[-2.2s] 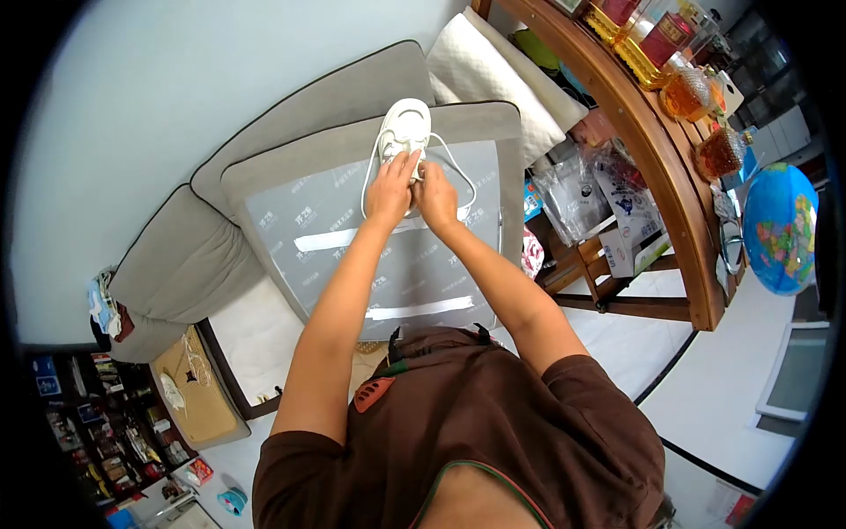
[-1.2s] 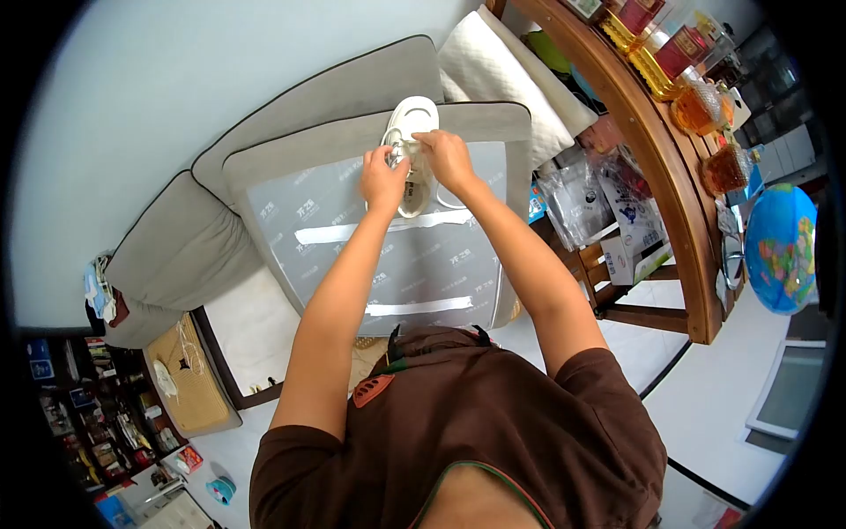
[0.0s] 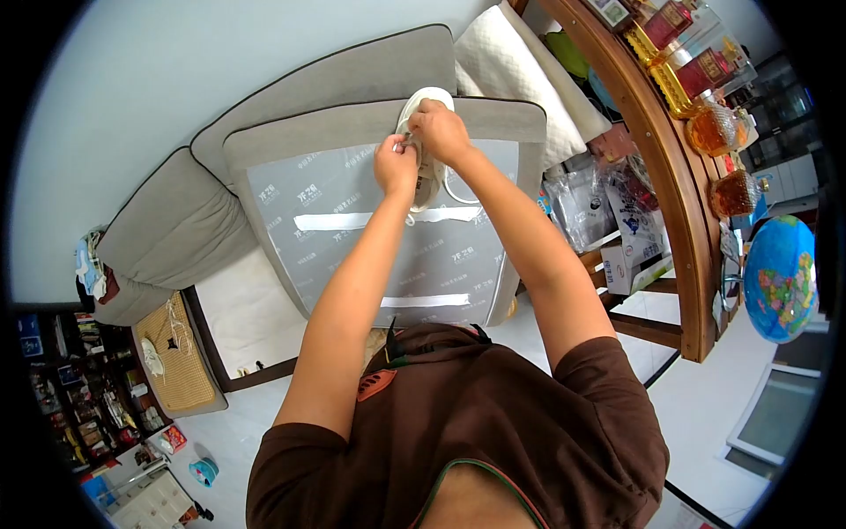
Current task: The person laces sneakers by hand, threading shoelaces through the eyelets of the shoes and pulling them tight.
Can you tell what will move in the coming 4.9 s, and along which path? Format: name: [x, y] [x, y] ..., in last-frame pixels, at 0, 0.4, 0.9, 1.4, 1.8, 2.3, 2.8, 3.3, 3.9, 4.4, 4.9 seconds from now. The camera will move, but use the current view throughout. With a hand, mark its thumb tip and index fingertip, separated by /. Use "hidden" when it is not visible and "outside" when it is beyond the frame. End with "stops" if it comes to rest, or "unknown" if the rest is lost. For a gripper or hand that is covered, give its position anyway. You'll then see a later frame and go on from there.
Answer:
white shoelace: [406, 138] [410, 136] [412, 137] [396, 166] [362, 185] [366, 199] [383, 203] [381, 236] [404, 184] stops
left hand: [409, 146]/[403, 143] [413, 137]/[407, 139] [411, 138]/[406, 140] [394, 162]/[389, 165] [308, 235]/[303, 233] [311, 237]/[306, 239] [387, 183]/[375, 172] [416, 169]/[396, 157] [411, 148]/[412, 143] [431, 138]/[431, 135] [440, 138]/[440, 138]
right hand: [419, 131]/[418, 129] [417, 129]/[416, 127] [425, 136]/[418, 126] [429, 141]/[418, 119] [433, 144]/[432, 111] [374, 207]/[369, 202] [369, 249]/[367, 245] [370, 329]/[361, 329] [430, 177]/[451, 159] [438, 160]/[446, 155] [444, 151]/[448, 152]

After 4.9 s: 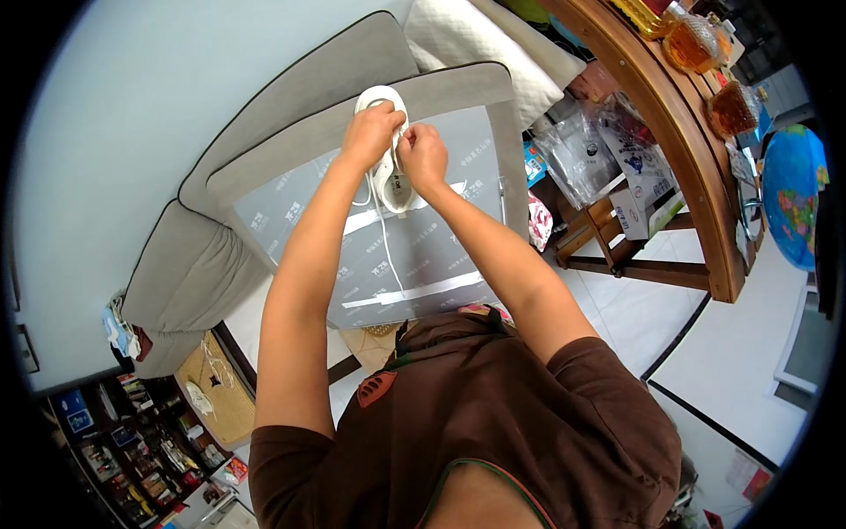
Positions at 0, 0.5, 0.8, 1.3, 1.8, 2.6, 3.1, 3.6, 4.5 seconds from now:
white shoelace: [373, 183] [372, 177] [373, 178] [372, 178] [372, 183] [376, 189] [406, 140] [461, 176] [445, 168]
left hand: [395, 126]/[396, 126] [396, 125]/[396, 123] [396, 124]/[396, 123] [398, 130]/[397, 128] [399, 129]/[397, 128] [398, 133]/[396, 132] [402, 159]/[382, 116] [394, 158]/[350, 127] [365, 171]/[361, 168]
right hand: [405, 137]/[409, 137] [408, 139]/[410, 137] [409, 139]/[410, 137] [405, 140]/[410, 139] [403, 137]/[409, 137] [403, 140]/[409, 140] [424, 153]/[431, 150] [544, 248]/[552, 251] [577, 160]/[564, 157]

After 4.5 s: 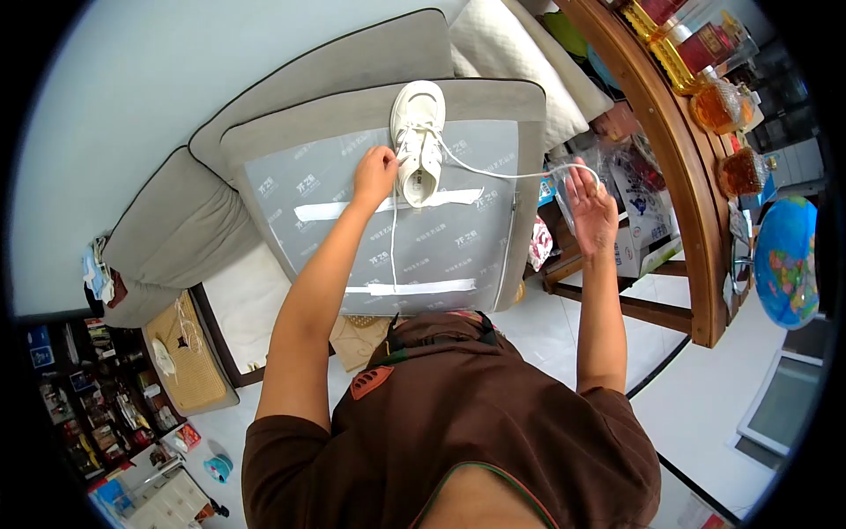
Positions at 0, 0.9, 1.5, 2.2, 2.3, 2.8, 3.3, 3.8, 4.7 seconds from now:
white shoelace: [476, 171] [431, 140] [399, 141] stops
left hand: [393, 158]/[389, 154] [421, 171]/[412, 168] [411, 173]/[413, 172] [396, 159]/[398, 159] [396, 155]/[393, 156] [399, 158]/[381, 156] stops
right hand: [599, 189]/[588, 184] [441, 131]/[435, 123] [416, 129]/[415, 128] [415, 134]/[410, 127] stops

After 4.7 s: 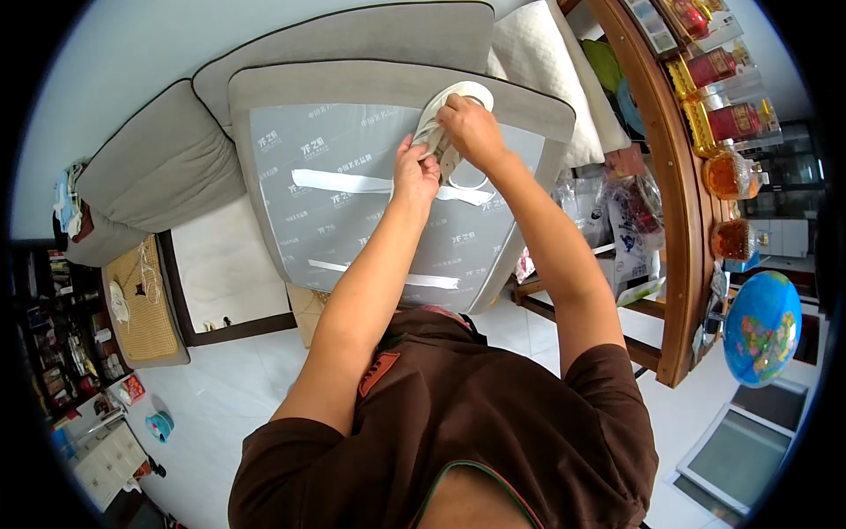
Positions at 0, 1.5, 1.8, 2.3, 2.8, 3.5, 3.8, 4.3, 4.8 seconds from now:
white sneaker: [447, 131] [454, 132] [457, 132] [465, 144] [450, 140] [452, 120] [448, 119] [489, 129] [489, 129]
white shoelace: [432, 130] [426, 139] [387, 190] [445, 147] [428, 143] [417, 88] [395, 50] [460, 133] [512, 72]
left hand: [425, 145]/[410, 135] [420, 148]/[414, 135] [428, 149]/[417, 132] [397, 197]/[412, 186] [423, 134]/[419, 130] [343, 36]/[351, 39] outside [501, 9]/[504, 11] [552, 27]/[557, 27]
right hand: [448, 125]/[446, 121] [354, 186]/[344, 177] [251, 372]/[243, 369] [392, 192]/[401, 174] [454, 175]/[470, 154] [467, 153]/[476, 132] [462, 158]/[474, 134] [491, 102]/[479, 83] [501, 89]/[499, 95]

